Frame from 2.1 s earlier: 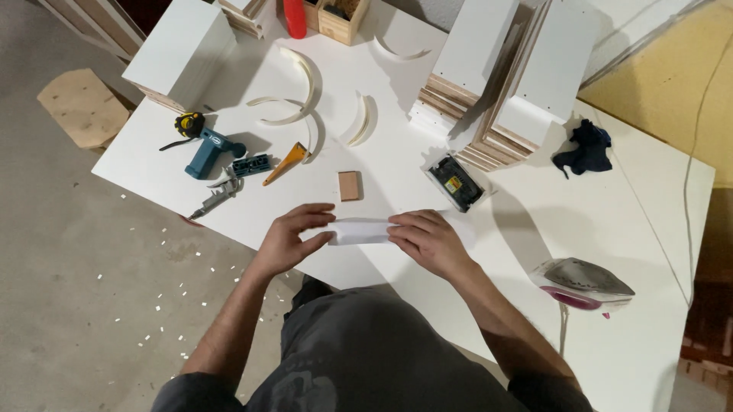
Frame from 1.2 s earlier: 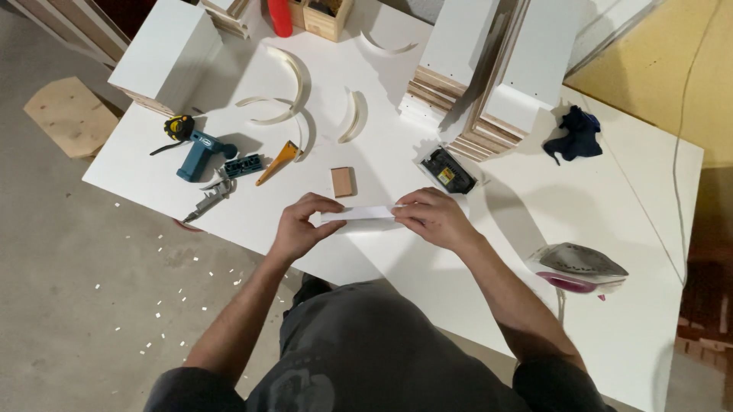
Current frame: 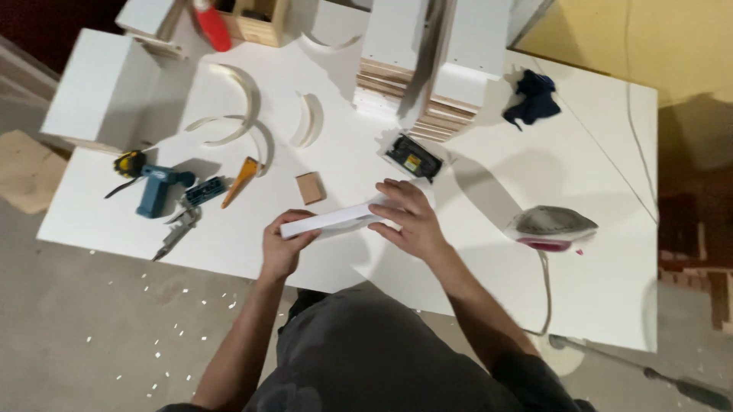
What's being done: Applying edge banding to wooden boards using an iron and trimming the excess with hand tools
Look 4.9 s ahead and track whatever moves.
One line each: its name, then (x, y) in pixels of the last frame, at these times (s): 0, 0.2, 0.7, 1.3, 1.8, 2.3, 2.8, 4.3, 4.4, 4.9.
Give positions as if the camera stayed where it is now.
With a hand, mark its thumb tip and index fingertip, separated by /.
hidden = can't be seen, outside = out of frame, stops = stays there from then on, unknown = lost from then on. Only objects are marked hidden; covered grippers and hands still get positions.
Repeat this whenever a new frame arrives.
white laminated board: (334, 228) (333, 229) (333, 227) (339, 233) (334, 230) (309, 234) hidden hidden (317, 231) (333, 229)
folded white paper strip: (349, 214) (360, 213) (359, 210) (339, 218) (326, 218) (301, 225) hidden (302, 226) (309, 224) (319, 221)
purple and white clothes iron: (553, 230) (553, 230) (557, 227) (400, 231) (358, 226) (304, 231) (287, 236) (306, 222) (327, 216) (351, 212)
right hand: (377, 222)/(378, 214) (473, 249)/(470, 250) (550, 237)/(554, 237) (421, 219)/(441, 206) (365, 212)/(400, 195) (314, 223)/(349, 201) (299, 226)/(333, 204) (311, 220)/(345, 198) (334, 215)/(366, 193) (357, 211)/(387, 189)

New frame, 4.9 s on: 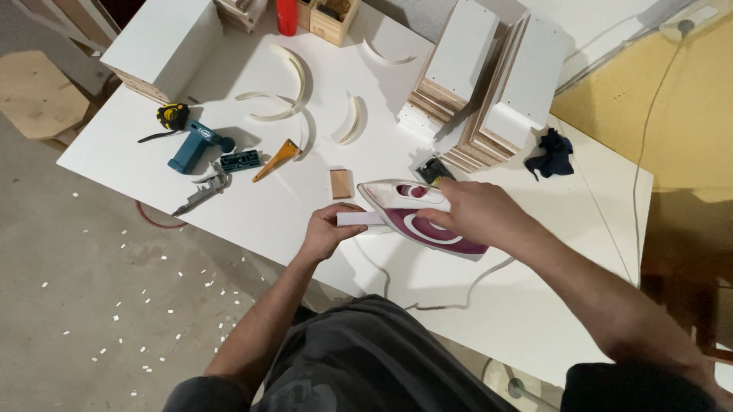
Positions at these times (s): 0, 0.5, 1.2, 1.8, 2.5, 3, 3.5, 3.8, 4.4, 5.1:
white laminated board: (373, 229) (375, 228) (377, 228) (381, 228) (374, 230) (371, 228) (372, 227) (361, 234) (348, 241) (350, 237)
folded white paper strip: (362, 219) (369, 221) (378, 225) (417, 225) (464, 234) (452, 230) (456, 198) (415, 200) (360, 184) (360, 184)
purple and white clothes iron: (421, 215) (359, 216) (439, 220) (496, 213) (515, 256) (497, 272) stops
small wooden block: (341, 184) (341, 184) (341, 184) (341, 184) (341, 184) (341, 184) (341, 184) (341, 184) (339, 178) (399, 234)
left hand: (366, 232)/(360, 215) (365, 230)/(359, 213) (365, 231)/(359, 214) (363, 230)/(356, 214) (360, 231)/(350, 218) (361, 231)/(353, 215) (368, 241)/(360, 223) (355, 252)/(347, 233) (344, 253)/(338, 232) (349, 249)/(347, 230)
right hand: (422, 216)/(449, 203) (355, 218)/(386, 203) (436, 215)/(464, 204) (507, 230)/(520, 210) (494, 265)/(519, 263) (473, 284)/(484, 298) (476, 197)/(469, 200) (414, 227)/(408, 233) (324, 191)/(347, 175) (393, 249)/(393, 218)

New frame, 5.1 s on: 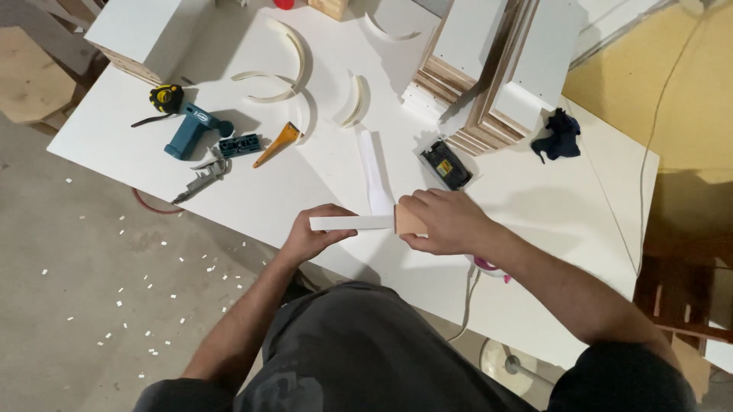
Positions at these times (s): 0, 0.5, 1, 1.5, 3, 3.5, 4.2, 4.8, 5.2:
white laminated board: (359, 223) (338, 222) (324, 226) (360, 226) (357, 230) (359, 222) (350, 216) (341, 214) (340, 217)
small wooden block: (409, 220) (363, 221) (333, 225) (412, 228) (397, 234) (409, 227) (420, 219) stops
teal end cutter with round knob: (195, 129) (195, 129) (195, 129) (195, 129) (195, 129) (195, 129) (197, 119) (210, 105) (365, 166)
left hand: (357, 235)/(355, 216) (353, 234)/(351, 216) (348, 240)/(345, 226) (357, 238)/(355, 219) (356, 241)/(355, 222) (353, 235)/(349, 217) (198, 139)/(178, 124) (220, 117)/(212, 114) (365, 178)/(358, 175)
right hand: (403, 235)/(403, 203) (363, 238)/(356, 204) (334, 245)/(326, 208) (416, 245)/(414, 212) (404, 247)/(403, 217) (409, 219)/(420, 214) (361, 229)/(367, 213) stops

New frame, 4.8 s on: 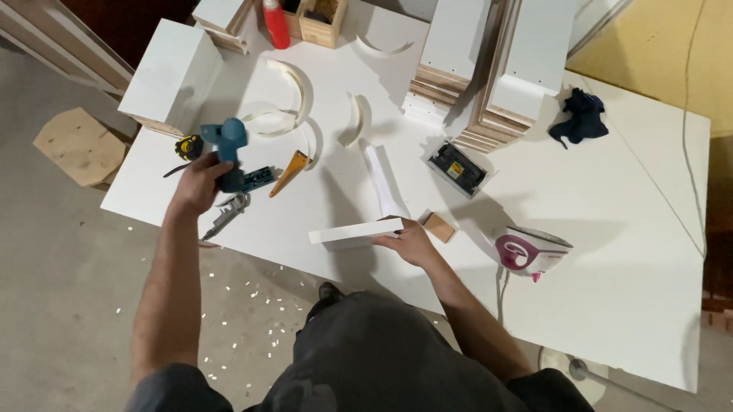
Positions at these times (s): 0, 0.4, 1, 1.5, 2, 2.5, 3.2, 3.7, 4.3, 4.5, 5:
white laminated board: (355, 235) (353, 238) (352, 237) (368, 242) (378, 243) (378, 250) (358, 240) (360, 242) (358, 243) (358, 235) (354, 233)
teal end cutter with round knob: (227, 152) (369, 189) (398, 209) (395, 221) (394, 219) (399, 228) (261, 287) (329, 282) (339, 275) (353, 286) (333, 275)
left hand: (236, 162)/(230, 160) (366, 199)/(361, 196) (386, 222)/(381, 212) (374, 236)/(377, 216) (377, 232)/(372, 208) (382, 238)/(375, 219) (313, 264)/(300, 257) (365, 275)/(323, 233) (370, 301)/(346, 248) (354, 281)/(338, 245) (343, 267)/(336, 247)
right hand: (374, 245)/(377, 233) (376, 246)/(376, 234) (374, 240)/(378, 233) (369, 243)/(381, 230) (393, 237)/(403, 219) (393, 241)/(406, 195) (380, 245)/(381, 231) (387, 264)/(395, 240) (356, 283)/(357, 263) (369, 291)/(369, 272) (353, 276)/(351, 255)

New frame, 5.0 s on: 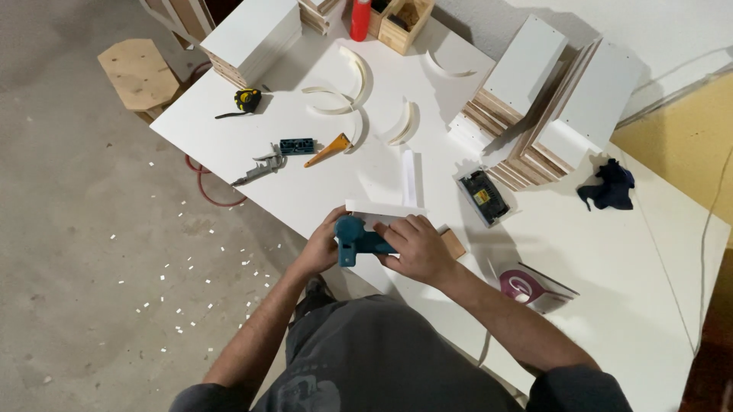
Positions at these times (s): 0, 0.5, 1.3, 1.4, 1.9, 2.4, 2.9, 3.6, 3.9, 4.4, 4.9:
white laminated board: (385, 212) (373, 210) hidden hidden hidden (372, 221) (368, 226) (405, 244) (498, 349) (509, 378) (437, 315)
teal end cutter with round knob: (359, 240) (356, 218) (358, 215) (358, 217) (354, 215) (306, 248) (266, 182) (309, 182) (323, 175) stops
left hand: (360, 244)/(360, 223) (358, 242)/(358, 226) (336, 222)/(345, 220) (339, 203)/(343, 207) (363, 198)/(346, 205) (293, 244)/(295, 237) (277, 199)/(250, 183) (304, 204)/(288, 170) (363, 248)/(368, 235) (436, 294)/(438, 263) (397, 278)/(393, 281)
right hand: (372, 250)/(378, 230) (371, 234)/(380, 216) (370, 232)/(378, 217) (370, 233)/(378, 218) (370, 233)/(376, 217) (364, 248)/(371, 209) (378, 230)/(379, 218) (441, 265)/(456, 266) (532, 403)/(534, 403) outside (464, 368)/(454, 366)

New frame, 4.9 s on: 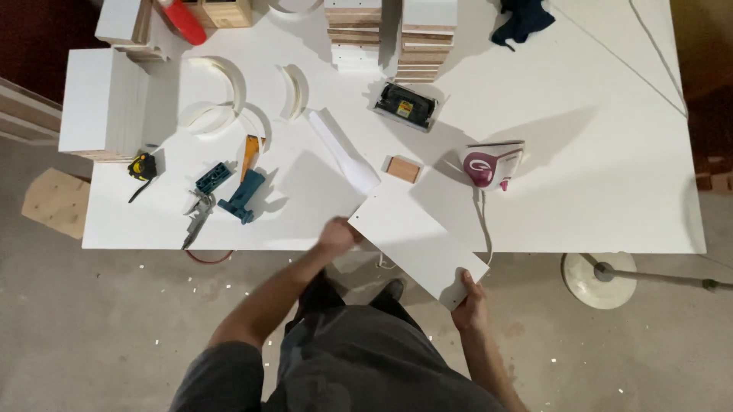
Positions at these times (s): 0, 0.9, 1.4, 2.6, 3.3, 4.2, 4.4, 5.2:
white laminated board: (418, 240) (348, 219) (343, 213) (343, 207) (341, 208) (342, 208) (339, 207) (357, 209)
small teal rectangular edge trimmer: (213, 179) (213, 179) (220, 162) (320, 280) (322, 274) (356, 303) (311, 313) (313, 295)
left hand: (367, 232)/(367, 235) (255, 170)/(255, 166) (210, 177)/(209, 157) (363, 250)/(373, 241) (361, 251)/(370, 242) (354, 257)/(368, 243) (317, 256)/(352, 257) (365, 261)/(381, 248)
right hand: (466, 269)/(461, 271) (361, 262)/(364, 266) (364, 287)/(352, 286) (329, 281)/(343, 282) (330, 274)/(345, 278) (368, 303)/(367, 304) (324, 308)/(324, 312) (320, 296)/(332, 297)

